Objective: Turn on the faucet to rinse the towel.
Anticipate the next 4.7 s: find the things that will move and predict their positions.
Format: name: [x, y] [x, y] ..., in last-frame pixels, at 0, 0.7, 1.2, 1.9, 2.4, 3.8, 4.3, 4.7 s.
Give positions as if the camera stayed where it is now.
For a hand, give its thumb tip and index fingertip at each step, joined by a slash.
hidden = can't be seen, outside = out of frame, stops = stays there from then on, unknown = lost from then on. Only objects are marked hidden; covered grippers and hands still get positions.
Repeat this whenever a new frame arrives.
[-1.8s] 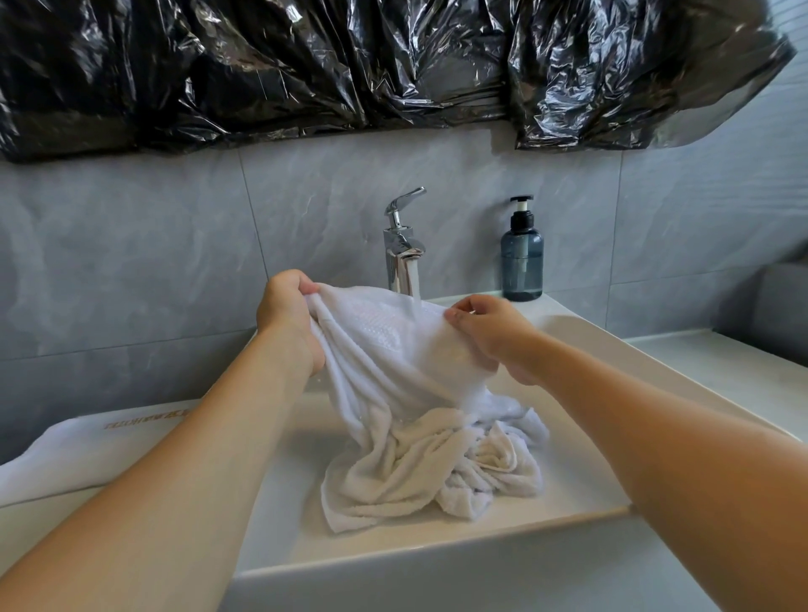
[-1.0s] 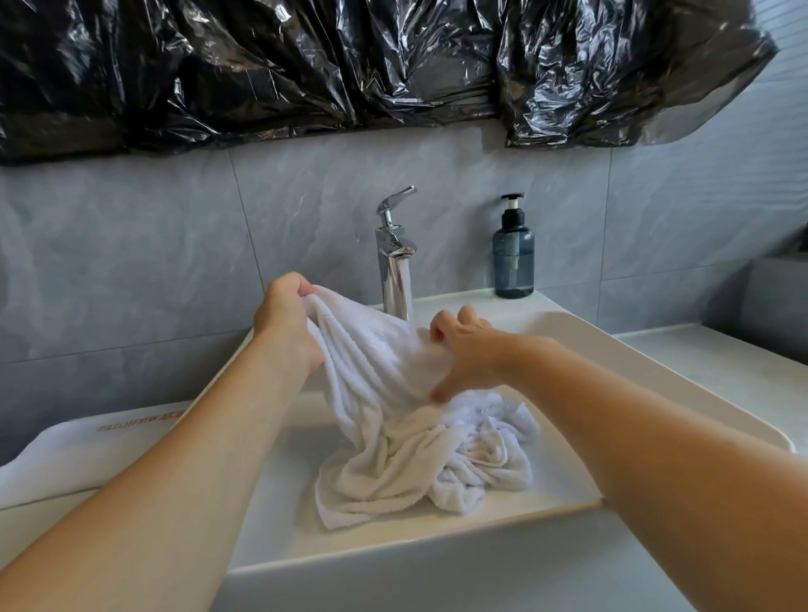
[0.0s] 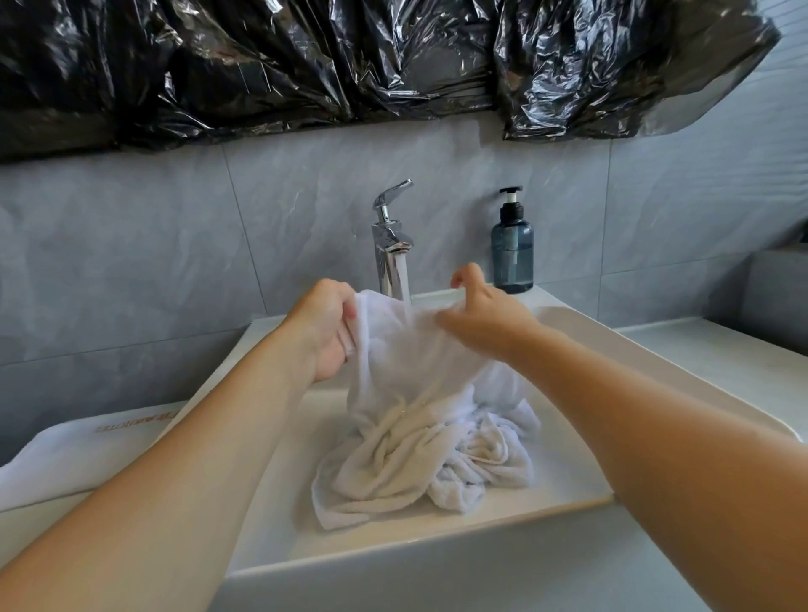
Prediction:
white towel: [417, 406] [441, 404] [446, 405] [433, 396] stops
left hand: [361, 316]/[362, 306] [392, 356]/[393, 359] [430, 387]/[419, 391] [390, 314]/[402, 316] stops
right hand: [451, 312]/[453, 289] [515, 283]/[506, 284] [493, 270]/[484, 284] [498, 285]/[496, 288] [473, 314]/[471, 320] [463, 289]/[474, 290] [460, 292]/[469, 293] [459, 295]/[470, 294]

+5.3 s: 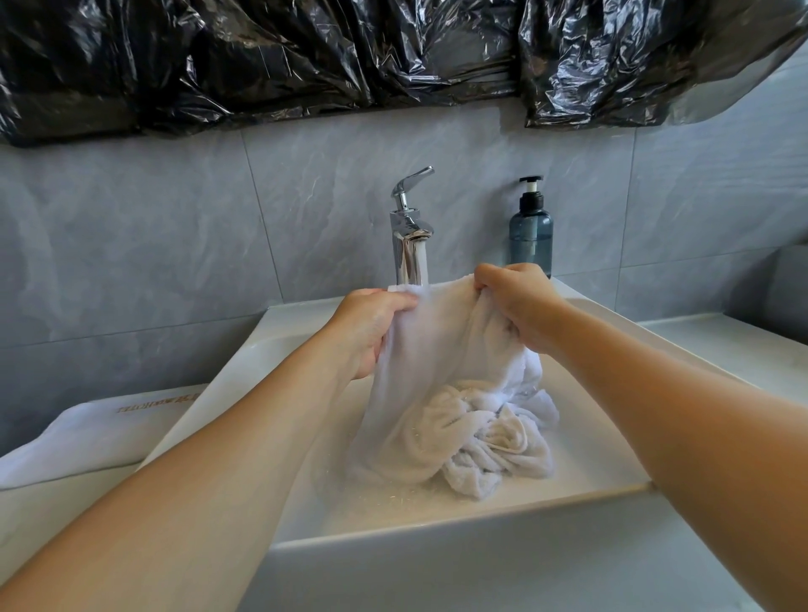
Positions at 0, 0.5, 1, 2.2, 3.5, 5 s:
white towel: [448, 389] [446, 389] [443, 391] [434, 393] [423, 389] [415, 396]
left hand: [417, 305]/[424, 298] [415, 317]/[424, 308] [394, 323]/[405, 308] [387, 296]/[393, 306] [320, 285]/[305, 298] [293, 279]/[300, 283]
right hand: [477, 285]/[482, 281] [460, 285]/[470, 309] [442, 294]/[459, 318] [436, 292]/[453, 319] [451, 309]/[455, 317] [435, 375]/[426, 334]

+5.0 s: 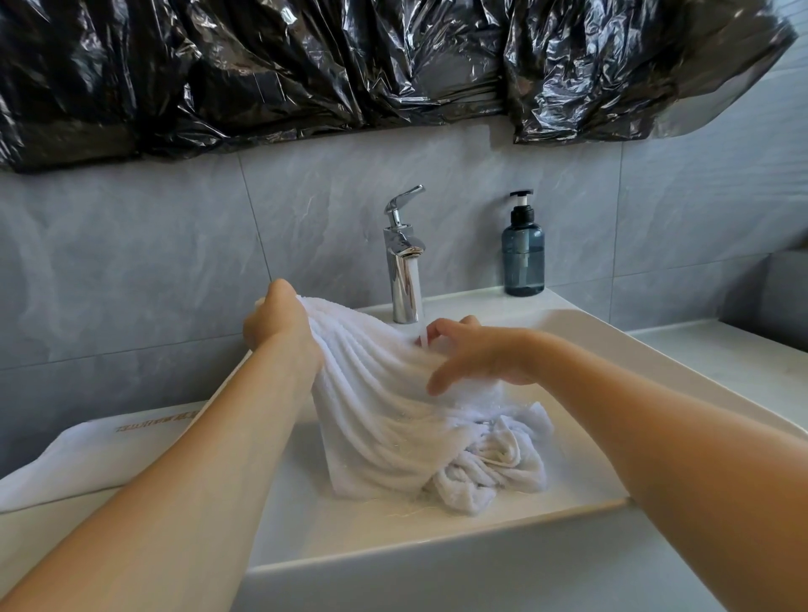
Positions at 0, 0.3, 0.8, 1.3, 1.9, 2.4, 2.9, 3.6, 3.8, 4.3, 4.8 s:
white towel: [410, 410] [412, 410] [435, 401] [429, 402] [439, 391] [447, 397] [445, 405] [450, 393] stops
left hand: [288, 297]/[296, 300] [311, 301]/[312, 306] [375, 314]/[380, 325] [386, 311]/[361, 299] [402, 315]/[384, 326] [403, 310]/[408, 300] [403, 311]/[411, 314] [393, 316]/[400, 310] [393, 312]/[399, 305] [396, 297]/[404, 302] [394, 296]/[401, 302]
right hand: [430, 390]/[421, 348] [445, 341]/[434, 334] [495, 291]/[471, 293] [447, 309]/[460, 321] [478, 290]/[486, 301] [495, 308]/[469, 307] [451, 341]/[457, 349] [495, 296]/[500, 295] stops

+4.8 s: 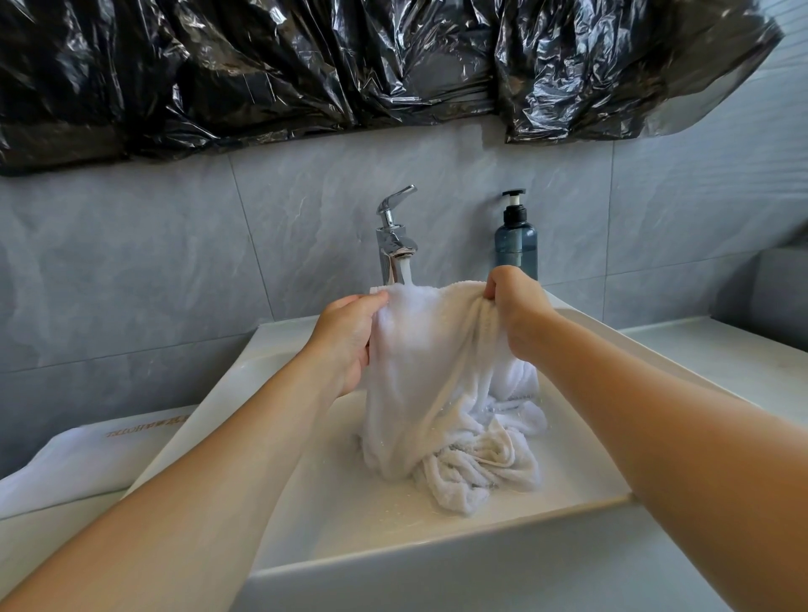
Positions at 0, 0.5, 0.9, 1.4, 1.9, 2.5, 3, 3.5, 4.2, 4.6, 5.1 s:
white towel: [442, 394] [443, 393] [440, 393] [436, 396] [431, 397] [416, 396] [418, 391] [423, 390] [446, 395] [443, 398] [441, 399]
left hand: [387, 297]/[394, 303] [378, 313]/[387, 308] [380, 324]/[395, 315] [396, 314]/[408, 310] [385, 316]/[389, 324] [372, 283]/[380, 298] [339, 264]/[343, 278] [334, 277]/[334, 292] [446, 366]/[404, 327] [392, 331]/[375, 337] [390, 304]/[393, 319]
right hand: [486, 298]/[488, 297] [483, 298]/[487, 298] [469, 297]/[477, 299] [459, 303]/[463, 309] [445, 306]/[443, 317] [424, 357]/[424, 308] [433, 343]/[438, 312] [446, 297]/[434, 301] [468, 277]/[468, 301] [469, 285]/[461, 298] [416, 346]/[424, 349]

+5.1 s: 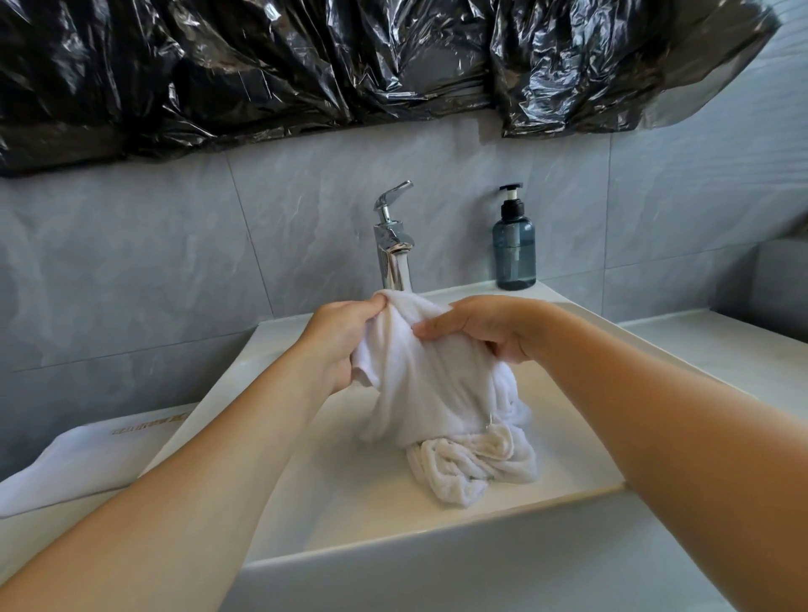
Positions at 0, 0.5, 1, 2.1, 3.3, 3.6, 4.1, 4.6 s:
white towel: [439, 394] [450, 383] [451, 387] [415, 386] [410, 379] [400, 374] [416, 383] [418, 385]
left hand: [388, 300]/[391, 315] [397, 338]/[400, 332] [403, 321]/[413, 311] [317, 277]/[307, 266] [331, 295]/[350, 285] [318, 280]/[335, 276] [335, 301]/[350, 289] [349, 301]/[365, 293]
right hand: [413, 341]/[422, 345] [445, 290]/[450, 297] [461, 302]/[460, 308] [401, 359]/[413, 354] [416, 348]/[418, 317] [412, 317]/[414, 293] [415, 340]/[424, 310] [439, 333]/[436, 328]

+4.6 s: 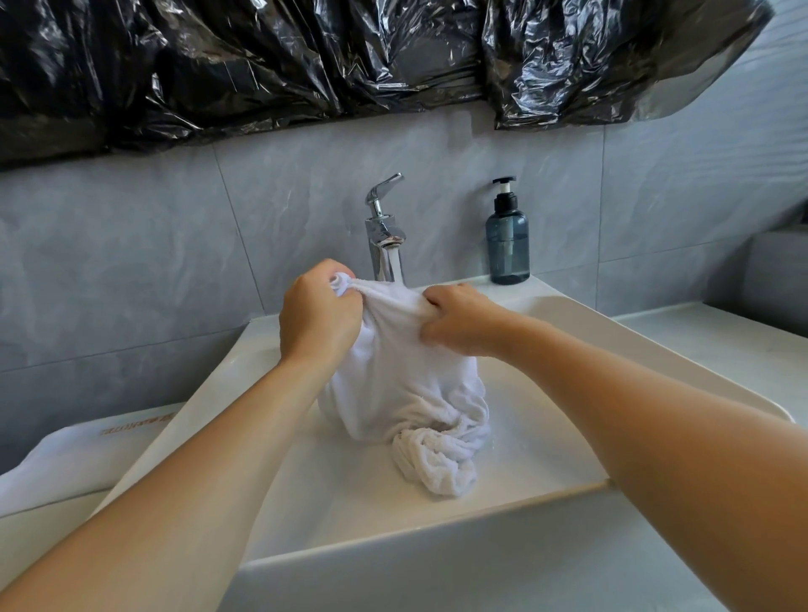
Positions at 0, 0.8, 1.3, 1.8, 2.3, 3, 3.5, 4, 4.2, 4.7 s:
white towel: [410, 381] [419, 385] [436, 372] [434, 367] [445, 370] [421, 390] [422, 381] [402, 378] [401, 375] [411, 378]
left hand: [340, 296]/[356, 288] [368, 307]/[359, 286] [423, 390]/[402, 330] [382, 299]/[379, 299] [419, 323]/[406, 303] [417, 308]/[426, 325] [391, 286]/[402, 295] [310, 275]/[331, 282] [328, 269]/[327, 277] [392, 311]/[365, 260]
right hand: [431, 328]/[429, 323] [420, 336]/[414, 320] [447, 282]/[438, 286] [450, 307]/[446, 314] [457, 312]/[460, 307] [434, 320]/[433, 330] [432, 310]/[432, 317] [431, 363]/[409, 362] [422, 338]/[415, 343] [422, 298]/[423, 310]

